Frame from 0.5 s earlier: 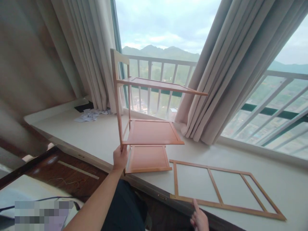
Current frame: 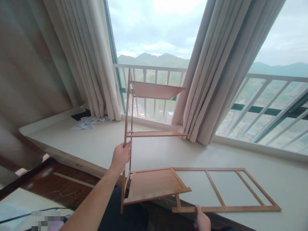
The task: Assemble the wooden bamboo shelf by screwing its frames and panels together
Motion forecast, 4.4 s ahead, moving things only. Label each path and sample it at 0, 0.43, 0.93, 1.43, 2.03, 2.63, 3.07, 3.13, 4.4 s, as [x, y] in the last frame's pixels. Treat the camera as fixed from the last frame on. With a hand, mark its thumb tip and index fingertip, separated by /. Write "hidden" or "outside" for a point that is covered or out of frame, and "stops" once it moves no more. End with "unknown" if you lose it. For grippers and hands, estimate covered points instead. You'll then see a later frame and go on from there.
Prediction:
bamboo shelf assembly with three panels: [150, 134] [150, 141] [153, 144] [154, 144] [151, 142] [147, 142] [146, 141] [146, 141] [150, 147]
ladder-like bamboo side frame: [219, 190] [221, 187] [224, 183] [212, 179] [199, 173] [184, 160] [174, 148] [173, 148] [179, 151]
left hand: [131, 141]/[127, 148] [130, 145]/[122, 151] [138, 142]/[129, 147] [139, 139]/[134, 142] [136, 137]/[133, 138] [134, 137]/[130, 138] [132, 137]/[129, 139] [131, 137]/[129, 140] [134, 145]/[134, 151]

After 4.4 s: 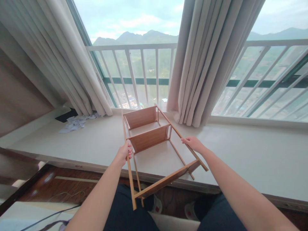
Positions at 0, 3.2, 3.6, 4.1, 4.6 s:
small metal hex key: hidden outside [195, 212] hidden hidden
left hand: [129, 140]/[130, 146] outside [194, 215]/[193, 223] [211, 173]/[208, 173] [208, 163]/[200, 150]
right hand: [181, 139]/[185, 146] [200, 226]/[195, 224] [204, 213]/[197, 200] unknown

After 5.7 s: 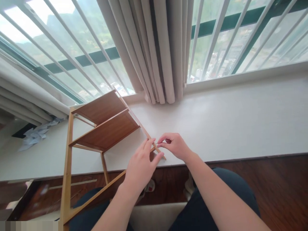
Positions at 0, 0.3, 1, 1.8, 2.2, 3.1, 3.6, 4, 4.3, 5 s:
left hand: [160, 153]/[156, 141] [161, 151]/[156, 140] [162, 151]/[156, 140] [162, 151]/[157, 142] [162, 151]/[159, 145] [161, 151]/[159, 145] [162, 151]/[159, 145] [162, 151]/[159, 145] [161, 144]/[160, 145] [165, 142]/[163, 145]
right hand: [157, 145]/[158, 145] [160, 146]/[159, 144] [159, 145]/[158, 144] [159, 143]/[161, 145] [159, 145]/[162, 147] [166, 143]/[161, 139] [163, 145]/[164, 146] [164, 144]/[164, 146] [164, 141]/[163, 144] [163, 142]/[162, 140]

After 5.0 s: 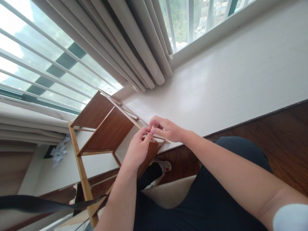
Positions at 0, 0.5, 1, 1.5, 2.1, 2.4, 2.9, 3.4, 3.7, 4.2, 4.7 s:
small metal hex key: [151, 130] [156, 126] stops
right hand: [152, 131]/[152, 129] [161, 123]/[158, 124] [158, 126]/[160, 127] [155, 126]/[160, 125] [159, 126]/[160, 124] [155, 126]/[163, 127] [162, 125]/[157, 123] [160, 127]/[158, 125] [156, 126]/[159, 127] [157, 125]/[156, 123] [159, 126]/[159, 126]

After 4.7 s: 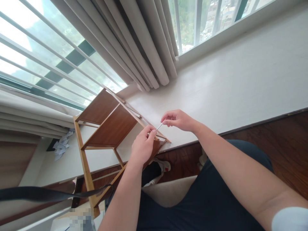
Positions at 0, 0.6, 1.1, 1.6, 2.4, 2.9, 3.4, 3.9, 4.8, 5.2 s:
bamboo shelf assembly with three panels: [110, 130] [107, 133] [104, 138] stops
ladder-like bamboo side frame: [138, 116] [134, 118] [129, 123] [127, 121] [131, 121] stops

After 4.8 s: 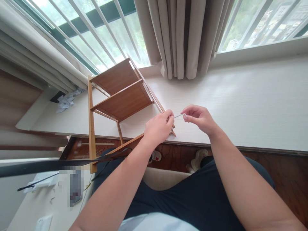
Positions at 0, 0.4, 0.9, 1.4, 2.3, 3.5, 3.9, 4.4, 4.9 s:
right hand: [183, 118]/[183, 115] [184, 118]/[184, 114] [184, 114]/[184, 115] [183, 111]/[185, 116] [184, 114]/[183, 111] [186, 116]/[184, 112] [185, 118]/[185, 114] [185, 116]/[184, 115] [183, 113]/[184, 115]

